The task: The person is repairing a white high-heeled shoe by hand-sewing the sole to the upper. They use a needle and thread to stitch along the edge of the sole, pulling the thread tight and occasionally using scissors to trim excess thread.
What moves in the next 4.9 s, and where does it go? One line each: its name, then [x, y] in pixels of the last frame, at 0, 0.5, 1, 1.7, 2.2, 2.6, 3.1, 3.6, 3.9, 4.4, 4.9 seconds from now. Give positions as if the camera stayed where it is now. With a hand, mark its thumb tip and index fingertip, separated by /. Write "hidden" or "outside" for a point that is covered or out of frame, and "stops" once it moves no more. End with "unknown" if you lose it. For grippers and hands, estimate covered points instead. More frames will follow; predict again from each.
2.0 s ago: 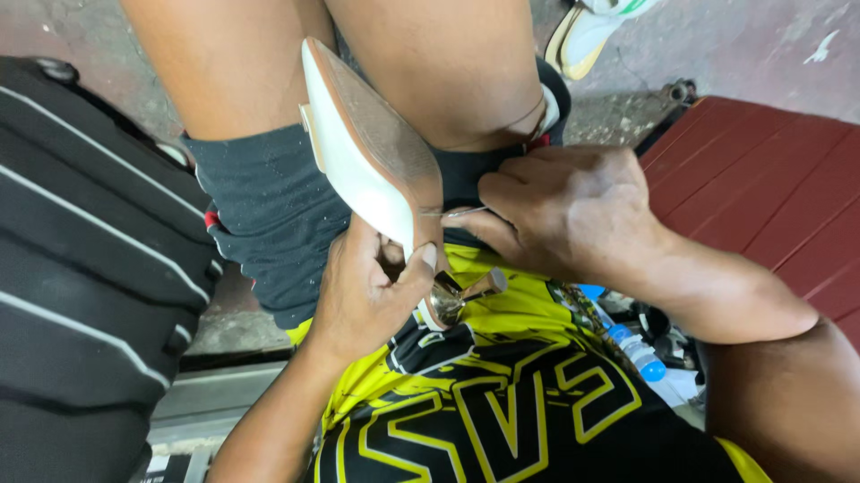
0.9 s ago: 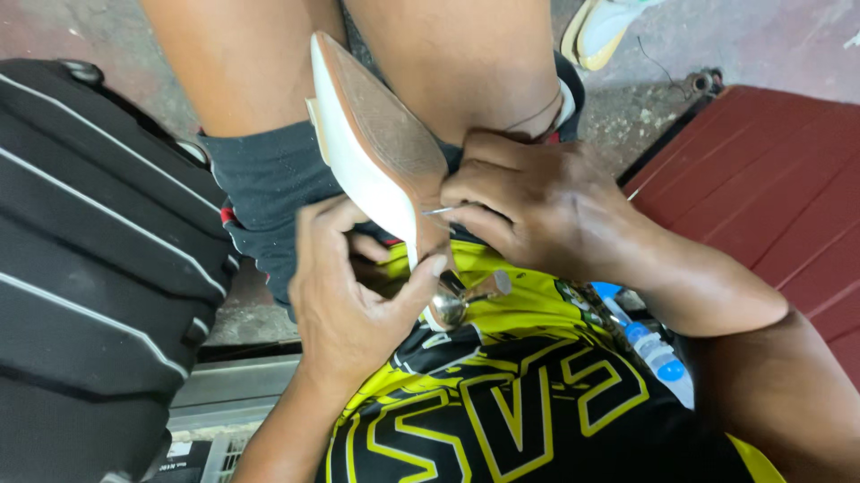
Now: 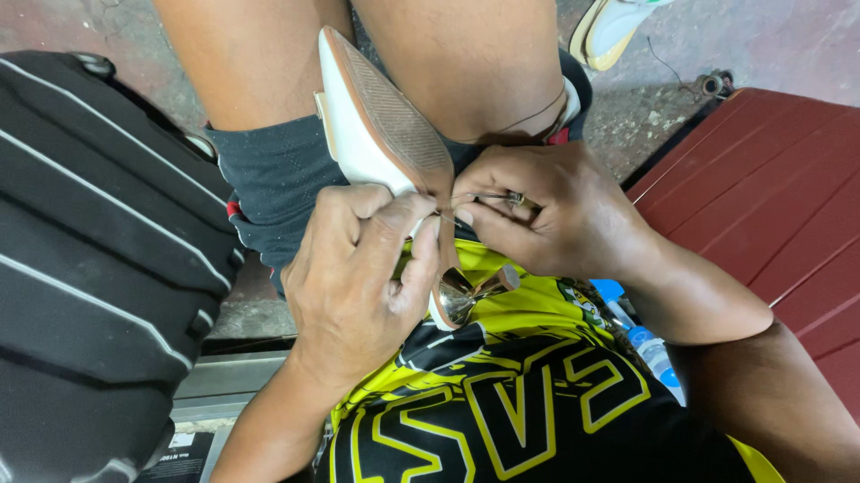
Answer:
wooden-handled stitching awl: [516, 199] [511, 198] [507, 192] [508, 193] [508, 196] [509, 202] [505, 191] [504, 190] [507, 187] [496, 204] [575, 153]
thin sewing thread: [445, 209] [443, 206] [448, 205] [441, 203] [440, 204] [437, 204] [437, 198] [443, 198] [435, 198] [438, 202] [462, 197]
left hand: [435, 223]/[421, 197] [429, 212]/[416, 195] [434, 218]/[421, 201] [425, 212]/[411, 196] stops
right hand: [464, 209]/[466, 195] [462, 212]/[461, 200] [466, 210]/[471, 201] [464, 211]/[464, 200] [462, 206]/[467, 195] [473, 208]/[452, 196] [467, 201]/[470, 191] [470, 201]/[477, 194] [470, 192]/[451, 163] [467, 208]/[466, 199] [509, 162]/[515, 158]

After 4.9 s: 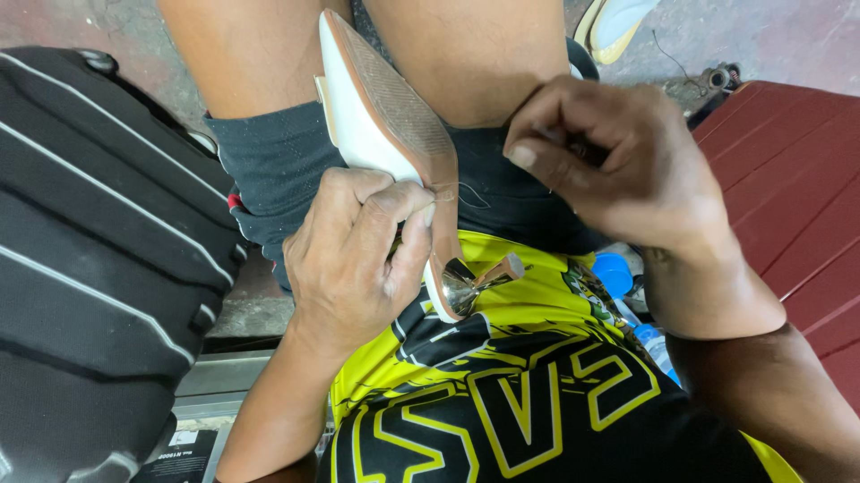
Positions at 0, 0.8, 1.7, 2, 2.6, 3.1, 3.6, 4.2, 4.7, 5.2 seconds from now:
wooden-handled stitching awl: [578, 145] [527, 186] [501, 210] [528, 193] [509, 220] [514, 186] [546, 168] [541, 173] [526, 194] [522, 173]
thin sewing thread: [464, 190] [448, 199] [445, 197] [448, 194] [440, 195] [441, 191] [447, 194] [452, 191] [447, 199] [442, 194]
left hand: [428, 205]/[420, 191] [432, 206]/[421, 191] [429, 203]/[416, 188] [430, 206]/[418, 191] [430, 207]/[421, 187] [427, 203]/[417, 187] [426, 208]/[420, 191] [431, 211]/[427, 192] [432, 205]/[420, 184] [424, 219]/[420, 212]
right hand: [511, 155]/[517, 150] [466, 189]/[468, 176] [457, 204]/[460, 190] [463, 181]/[470, 169] [451, 205]/[452, 182] [457, 176]/[452, 166] [483, 191]/[488, 197] [476, 180]/[481, 178] [461, 210]/[457, 190] [468, 186]/[468, 188]

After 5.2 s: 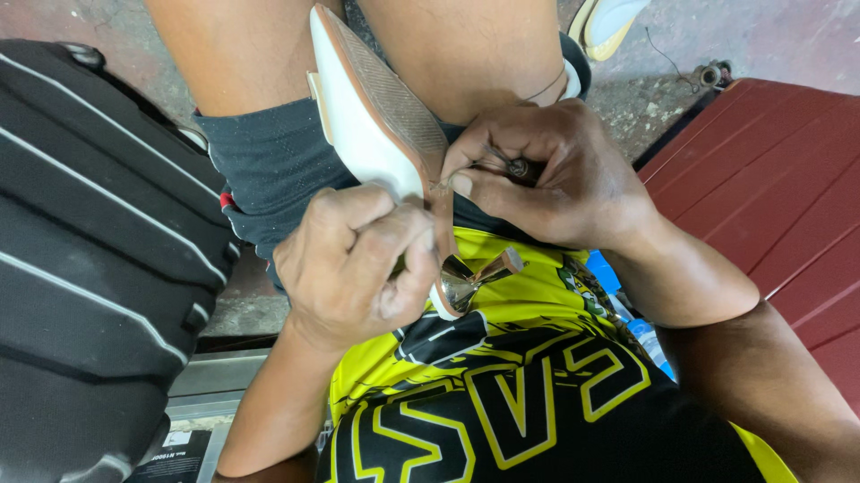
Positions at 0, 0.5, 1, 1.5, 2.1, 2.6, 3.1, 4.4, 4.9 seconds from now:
wooden-handled stitching awl: [517, 168] [513, 174] [511, 213] [537, 187] [798, 41] [524, 178] hidden [486, 172] [489, 173]
thin sewing thread: [438, 189] [438, 191] [438, 197] [454, 191] [496, 176] [449, 182] [482, 178] [422, 182] [420, 184]
left hand: [420, 214]/[417, 207] [422, 190]/[411, 185] [423, 205]/[410, 195] [435, 209]/[426, 193] [424, 216]/[415, 197] [420, 211]/[406, 196] [416, 205]/[406, 194] [411, 193]/[396, 181] [411, 192]/[396, 183]
right hand: [464, 181]/[464, 183] [462, 196]/[465, 196] [458, 203]/[444, 177] [542, 240]/[533, 236] [751, 63]/[754, 68] [511, 171]/[500, 161] unknown

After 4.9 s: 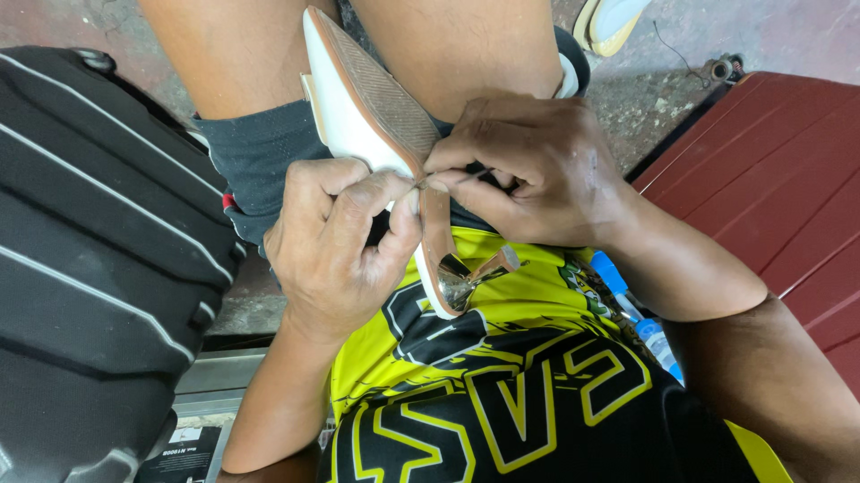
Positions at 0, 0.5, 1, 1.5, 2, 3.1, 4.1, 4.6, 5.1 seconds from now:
wooden-handled stitching awl: [490, 172] [504, 166] [505, 185] [504, 169] [490, 190] [498, 204] [501, 175] [528, 199] [587, 242]
thin sewing thread: [421, 184] [426, 184] [436, 191] [433, 176] [428, 188] [431, 198] [432, 196] [423, 208] [445, 204]
left hand: [412, 192]/[396, 182] [415, 202]/[409, 186] [429, 196]/[414, 173] [416, 198]/[411, 185] [419, 196]/[411, 186] [424, 206]/[415, 191] [416, 205]/[411, 184] [415, 221]/[401, 216] [412, 209]/[402, 201]
right hand: [436, 178]/[438, 162] [445, 184]/[455, 172] [449, 194]/[449, 182] [446, 176]/[457, 161] [444, 196]/[436, 173] [439, 191]/[439, 182] [450, 196]/[449, 192] [443, 213]/[435, 187] [574, 292]/[567, 274]

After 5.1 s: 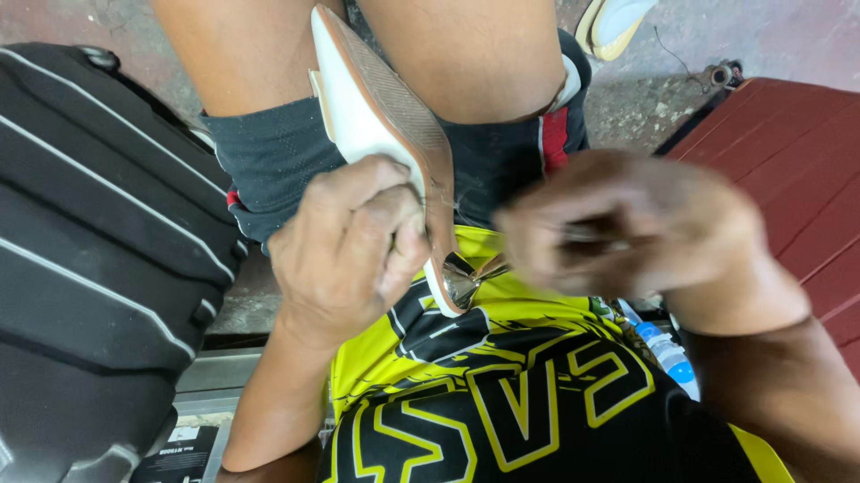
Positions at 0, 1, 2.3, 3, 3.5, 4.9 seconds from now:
wooden-handled stitching awl: [591, 241] hidden [498, 202] [498, 195] [481, 206] hidden
thin sewing thread: [450, 203] [462, 174] [460, 187] [459, 183] [449, 186] [463, 211]
left hand: [417, 208]/[408, 199] [412, 197]/[401, 183] [394, 204]/[395, 194] [372, 200]/[368, 206] [317, 208]/[336, 225] [420, 205]/[390, 236]
right hand: [579, 291]/[571, 274] [528, 168]/[525, 160] [441, 258]/[439, 165] [442, 256]/[451, 117] [441, 264]/[439, 135] [502, 239]/[476, 150]

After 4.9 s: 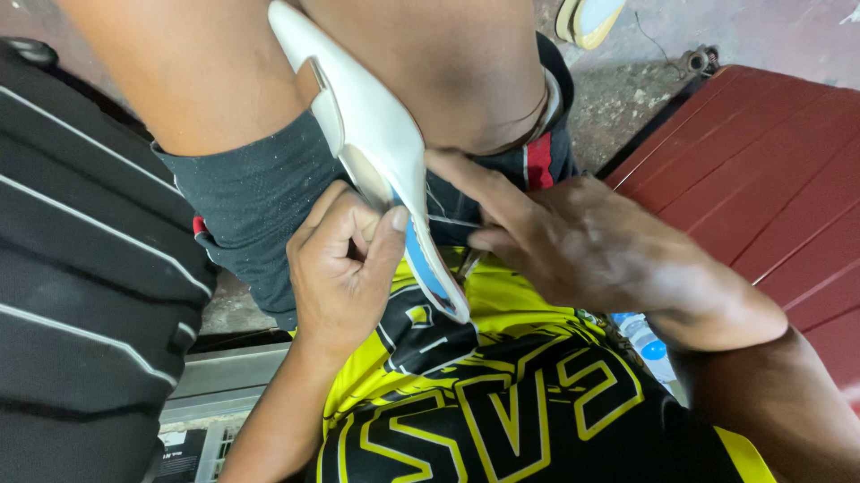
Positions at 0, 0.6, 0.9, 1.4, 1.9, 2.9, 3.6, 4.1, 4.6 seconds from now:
white high-heeled shoe: [386, 161] [384, 166] [390, 168] [384, 166] [384, 164] [139, 68] [47, 161] outside outside
wooden-handled stitching awl: hidden [479, 218] [500, 208] [587, 140] [520, 154] hidden hidden hidden hidden
thin sewing thread: [446, 219] [443, 202] [444, 191] [474, 190] [448, 167] [382, 143] [338, 251] [378, 171] [354, 45]
left hand: [402, 214]/[372, 247] [387, 211]/[361, 251] [355, 230]/[353, 258] [400, 215]/[379, 204] [408, 215]/[334, 232] [155, 153]/outside [86, 73]/outside [38, 41]/outside outside
right hand: [486, 245]/[457, 159] [443, 243]/[448, 183] [464, 211]/[470, 201] [566, 156]/[552, 181] [495, 175]/[509, 204] outside outside outside outside

